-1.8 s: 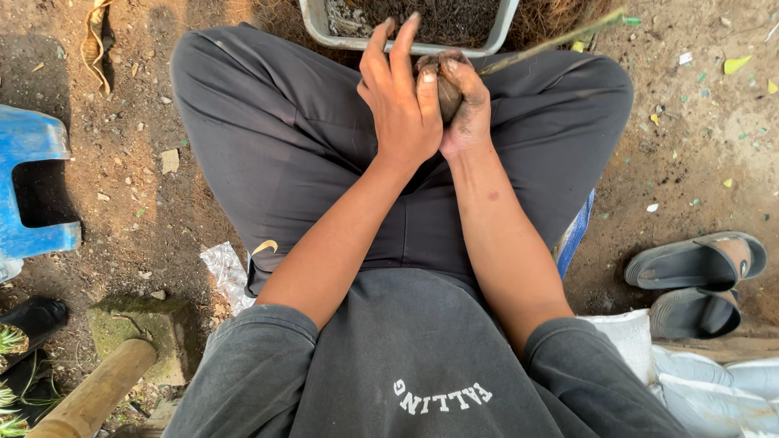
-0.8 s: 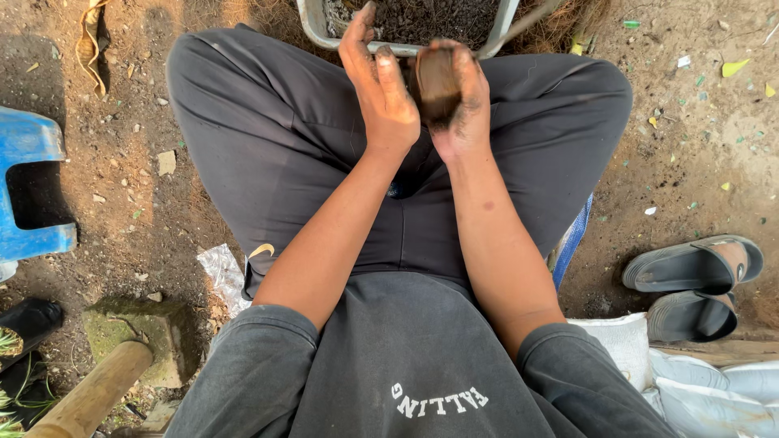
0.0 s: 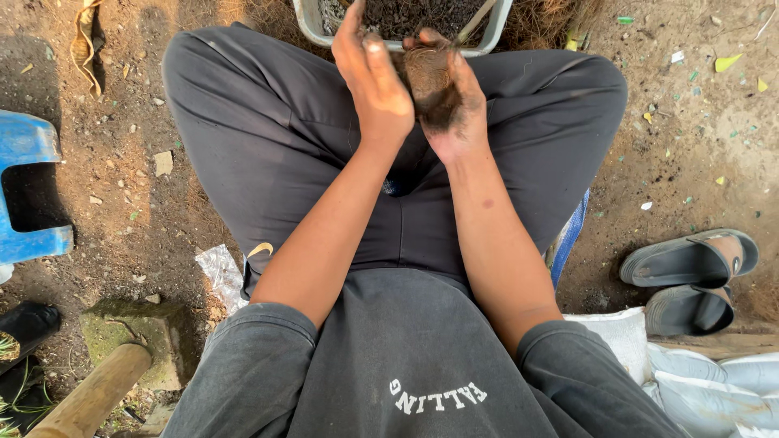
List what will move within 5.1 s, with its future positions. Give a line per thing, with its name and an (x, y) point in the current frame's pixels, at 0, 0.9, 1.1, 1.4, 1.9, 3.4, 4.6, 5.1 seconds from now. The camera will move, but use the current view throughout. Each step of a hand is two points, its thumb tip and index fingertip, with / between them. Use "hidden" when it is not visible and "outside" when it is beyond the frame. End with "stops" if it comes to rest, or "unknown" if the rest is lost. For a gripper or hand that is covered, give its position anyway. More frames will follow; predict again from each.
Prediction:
soil ball with a long green leaf: (430, 78) (433, 91) (429, 102) (432, 83) (434, 91) (449, 113) (441, 107) (435, 150)
left hand: (371, 41)/(357, 2) (372, 66)/(368, 20) (371, 65)/(366, 24) (367, 54)/(368, 12) (391, 65)/(379, 24) (361, 66)/(437, 30) (361, 66)/(418, 28) (368, 92)/(438, 66)
right hand: (453, 58)/(431, 45) (469, 51)/(426, 57) (444, 56)/(428, 76) (467, 46)/(433, 50) (445, 62)/(433, 56) (442, 102)/(449, 81) (450, 122)/(452, 79) (416, 147)/(421, 128)

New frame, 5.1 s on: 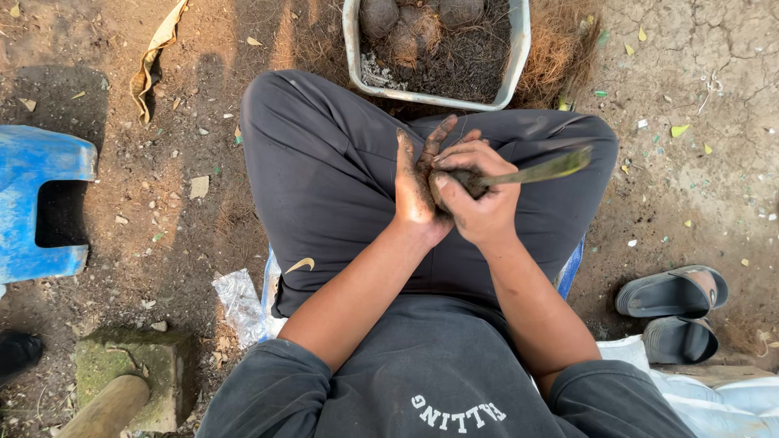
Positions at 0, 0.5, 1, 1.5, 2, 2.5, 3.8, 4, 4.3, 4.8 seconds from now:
soil ball with a long green leaf: (454, 186) (457, 181) (450, 166) (439, 181) (427, 168) (430, 171) (435, 184) (435, 189) (442, 176) (444, 152)
left hand: (394, 136)/(455, 118) (383, 137)/(445, 116) (369, 129)/(429, 102) (363, 135)/(426, 109) (362, 134)/(421, 111) (361, 128)/(420, 109) (374, 132)/(454, 112) (370, 140)/(457, 115) (386, 129)/(453, 111) (418, 122)/(437, 115)
right hand: (441, 181)/(445, 165) (460, 180)/(449, 146) (473, 141)/(455, 135) (425, 182)/(429, 161) (425, 173)/(428, 139) (423, 158)/(424, 148) (440, 165)/(423, 162) (442, 168)/(420, 163) (449, 144)/(429, 149) (459, 142)/(462, 114)

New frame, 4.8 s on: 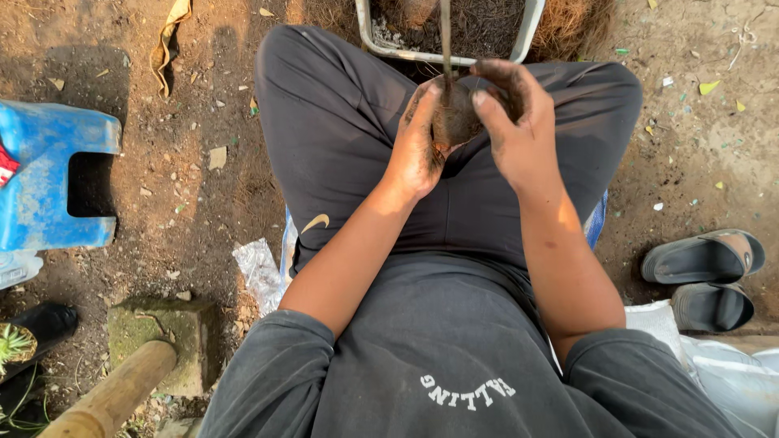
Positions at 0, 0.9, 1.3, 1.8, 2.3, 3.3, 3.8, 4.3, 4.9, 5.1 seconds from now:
soil ball with a long green leaf: (458, 114) (436, 105) (431, 88) (426, 94) (425, 94) (386, 40) (372, 48) (385, 56) (401, 57) (403, 60)
clump of fibrous dark soil: hidden hidden hidden hidden hidden hidden hidden hidden (464, 43) (447, 44)
left hand: (431, 86)/(451, 79) (437, 119)/(437, 93) (434, 104)/(433, 73) (431, 111)/(431, 77) (432, 106)/(432, 82) (380, 14)/(370, 9) (368, 27)/(360, 29) (383, 35)/(371, 36) (391, 33)/(393, 36) (394, 36)/(397, 41)
right hand: (474, 99)/(476, 72) (454, 127)/(463, 98) (449, 113)/(460, 87) (449, 111)/(454, 97) (449, 111)/(453, 94) (468, 86)/(474, 71) (439, 92)/(427, 74) (428, 93)/(428, 91) (467, 42)/(467, 27) (448, 52)/(451, 32)

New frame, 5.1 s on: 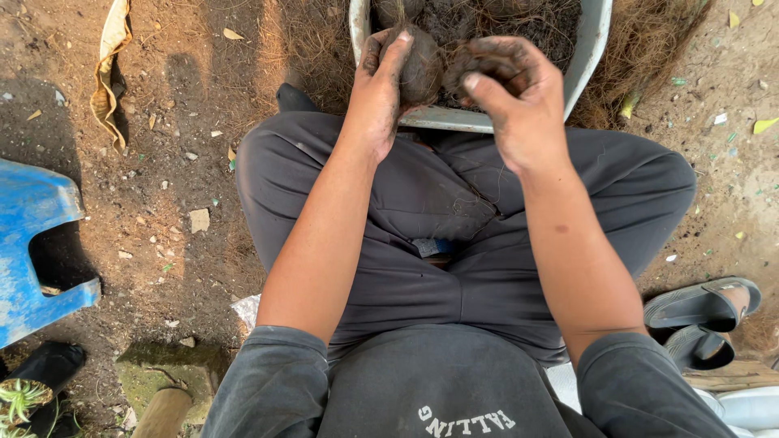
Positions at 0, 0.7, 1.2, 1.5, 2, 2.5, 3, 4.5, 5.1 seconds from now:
soil ball with a long green leaf: (411, 66) (419, 65) (416, 60) (423, 61) (427, 62) (430, 60) stops
clump of fibrous dark soil: (469, 69) (464, 81) (454, 81) (453, 76) (462, 77) (471, 85) (464, 87) (466, 75) hidden
left hand: (401, 41)/(404, 33) (424, 54)/(416, 31) (422, 57)/(407, 30) (426, 66)/(417, 35) (420, 69)/(421, 33) (435, 78)/(423, 32) (442, 82)/(427, 28) (449, 94)/(425, 25) (439, 87)/(421, 30)
right hand: (469, 81)/(475, 53) (450, 93)/(459, 65) (439, 95)/(454, 76) (448, 92)/(455, 75) (450, 95)/(459, 81) (464, 98)/(488, 73) (466, 98)/(478, 71) (475, 92)/(501, 33) (469, 87)/(491, 33)

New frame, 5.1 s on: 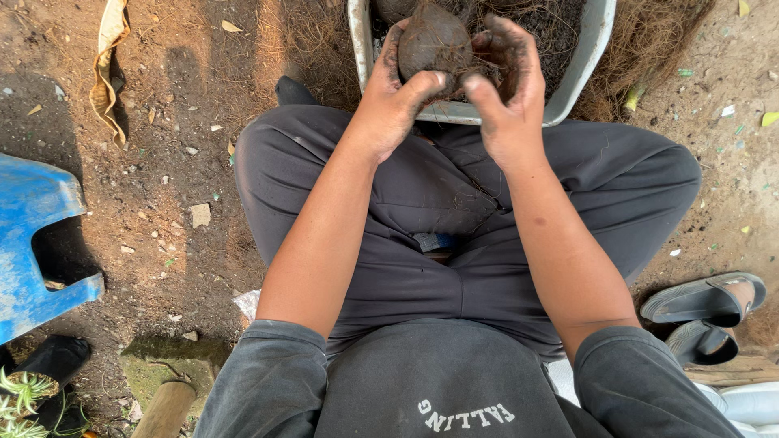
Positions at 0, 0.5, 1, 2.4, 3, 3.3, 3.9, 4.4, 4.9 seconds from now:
soil ball with a long green leaf: (435, 51) (437, 56) (442, 61) (438, 72) (435, 70) (436, 71) (436, 71) (441, 69) (439, 63)
left hand: (440, 79)/(423, 21) (446, 91)/(436, 26) (445, 89)/(440, 32) (449, 93)/(440, 35) (448, 97)/(434, 33) (448, 90)/(435, 34) (443, 82)/(438, 44) (453, 105)/(438, 37) (453, 108)/(433, 29)
right hand: (470, 79)/(493, 24) (470, 87)/(513, 10) (463, 86)/(513, 11) (472, 90)/(487, 21) (468, 88)/(494, 20) (470, 90)/(497, 25) (462, 88)/(488, 29) stops

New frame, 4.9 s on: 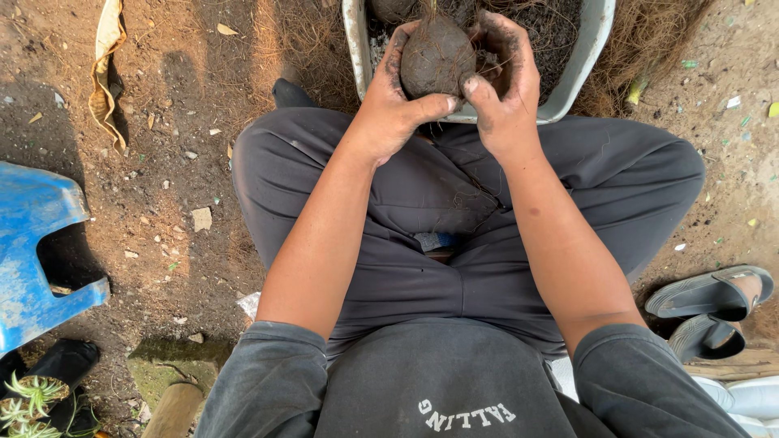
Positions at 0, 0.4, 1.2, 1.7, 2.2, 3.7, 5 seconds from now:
left hand: (453, 105)/(431, 26) (459, 111)/(426, 21) (462, 116)/(430, 36) (449, 94)/(420, 17) (461, 76)/(432, 7) (462, 65)/(444, 26) (463, 76)/(447, 29)
right hand: (468, 86)/(484, 20) (464, 82)/(486, 24) (464, 96)/(471, 75) (447, 75)/(453, 56) (458, 64)/(460, 52) (463, 70)/(466, 48) (461, 71)/(462, 51)

